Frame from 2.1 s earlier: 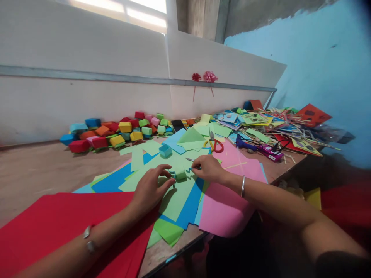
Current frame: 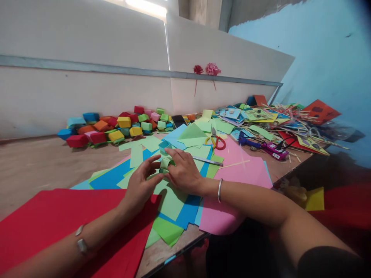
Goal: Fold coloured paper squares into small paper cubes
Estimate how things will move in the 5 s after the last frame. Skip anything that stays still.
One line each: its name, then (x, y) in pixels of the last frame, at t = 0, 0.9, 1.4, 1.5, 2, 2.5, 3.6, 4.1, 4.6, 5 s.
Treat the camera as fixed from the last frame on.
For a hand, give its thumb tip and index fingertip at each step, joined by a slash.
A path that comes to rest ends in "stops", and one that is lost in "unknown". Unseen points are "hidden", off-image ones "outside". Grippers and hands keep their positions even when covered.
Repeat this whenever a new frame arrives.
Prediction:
left hand: (166, 172)/(162, 156) (159, 173)/(152, 164) (158, 173)/(151, 165) (157, 173)/(151, 165) (159, 172)/(154, 164) (166, 173)/(163, 164) (170, 177)/(169, 168) (169, 172)/(163, 156) (170, 174)/(173, 176) (167, 172)/(169, 172)
right hand: (163, 174)/(166, 172) (170, 175)/(170, 174) (171, 175)/(171, 176) (172, 175)/(172, 176) (172, 173)/(173, 175) (171, 161)/(169, 164) (169, 167)/(168, 169) (170, 164)/(166, 167) (197, 139)/(190, 140) (226, 141)/(225, 141)

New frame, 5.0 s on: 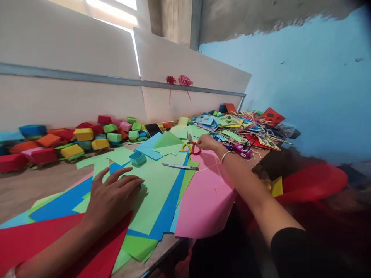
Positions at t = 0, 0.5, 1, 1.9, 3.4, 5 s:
blue hot glue gun: (226, 145) (217, 143) (210, 120) hidden (165, 172) hidden
left hand: (140, 184)/(142, 184) (142, 186)/(142, 186) (134, 178)/(137, 177) (137, 177)/(137, 177) (135, 178)/(135, 181) (133, 177)/(132, 180)
right hand: (201, 147)/(200, 147) (222, 150)/(220, 146) (205, 131)/(205, 129) unknown

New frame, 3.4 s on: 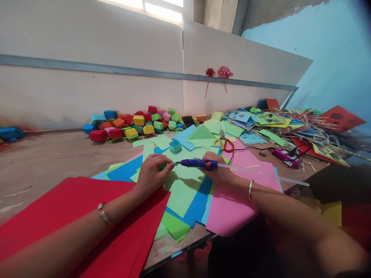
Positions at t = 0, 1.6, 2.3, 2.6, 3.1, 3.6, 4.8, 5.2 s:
light green paper cube: (163, 166) (161, 165) (162, 169) (161, 168) (161, 169) (160, 168) hidden (179, 160)
blue hot glue gun: (201, 164) hidden (197, 166) (197, 167) (198, 168) (224, 148) (255, 144) (255, 144)

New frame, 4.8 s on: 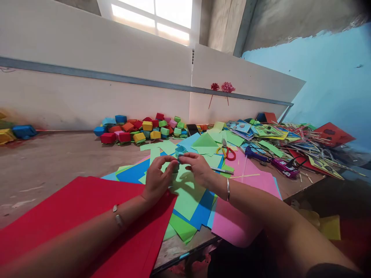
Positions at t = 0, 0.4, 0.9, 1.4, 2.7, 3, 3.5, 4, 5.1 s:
light green paper cube: hidden (185, 165) (191, 179) hidden hidden hidden hidden hidden hidden
light blue paper cube: (180, 151) (180, 151) (174, 160) (175, 159) (179, 157) (177, 154) (177, 155) stops
right hand: (178, 155)/(181, 156) (183, 156)/(185, 155) (180, 161)/(184, 159) (181, 159)/(178, 160) (184, 159)/(181, 162) (180, 165)/(176, 161) (177, 165)/(178, 165) (176, 166)/(179, 168) (178, 166)/(179, 169)

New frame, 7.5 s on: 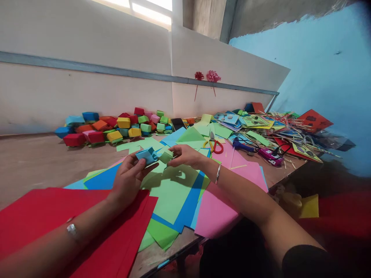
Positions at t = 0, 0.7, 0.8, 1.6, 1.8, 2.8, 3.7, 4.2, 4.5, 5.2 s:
light blue paper cube: (147, 158) (151, 158) (150, 157) (151, 155) (150, 155) (156, 158) (157, 159) (152, 164) stops
left hand: (148, 156)/(147, 153) (149, 160)/(149, 150) (149, 161)/(147, 147) (154, 162)/(147, 147) (155, 162)/(148, 148) (158, 164)/(154, 150) (158, 160)/(154, 152) (150, 159)/(153, 156) (148, 161)/(153, 159) (153, 164)/(148, 153)
right hand: (166, 166)/(166, 156) (173, 158)/(164, 145) (172, 159)/(163, 149) (165, 158)/(161, 147) (165, 158)/(161, 148) (164, 161)/(165, 156) (165, 165)/(162, 160) (171, 165)/(165, 162) (171, 165)/(165, 164) (172, 164)/(164, 166)

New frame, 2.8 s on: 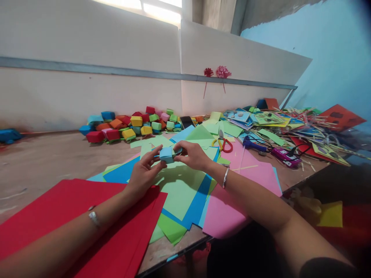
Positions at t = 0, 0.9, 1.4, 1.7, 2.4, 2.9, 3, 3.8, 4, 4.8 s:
light blue paper cube: (166, 155) (167, 156) (163, 161) (161, 162) (161, 162) (166, 163) (166, 162) (165, 165) (166, 164) (161, 158)
left hand: (168, 161)/(164, 147) (167, 157)/(164, 149) (160, 156)/(163, 153) (158, 158)/(163, 156) (163, 160)/(159, 150) (168, 164)/(166, 150) (168, 164)/(167, 150) (163, 169)/(169, 150) (165, 167)/(168, 153) (168, 164)/(161, 151)
right hand: (174, 158)/(174, 153) (174, 162)/(172, 157) (180, 162)/(174, 159) (180, 162)/(174, 161) (181, 161)/(174, 163) (169, 169)/(164, 156) (170, 168)/(165, 155) (169, 169)/(164, 156) (169, 169)/(165, 156) (166, 165)/(166, 160)

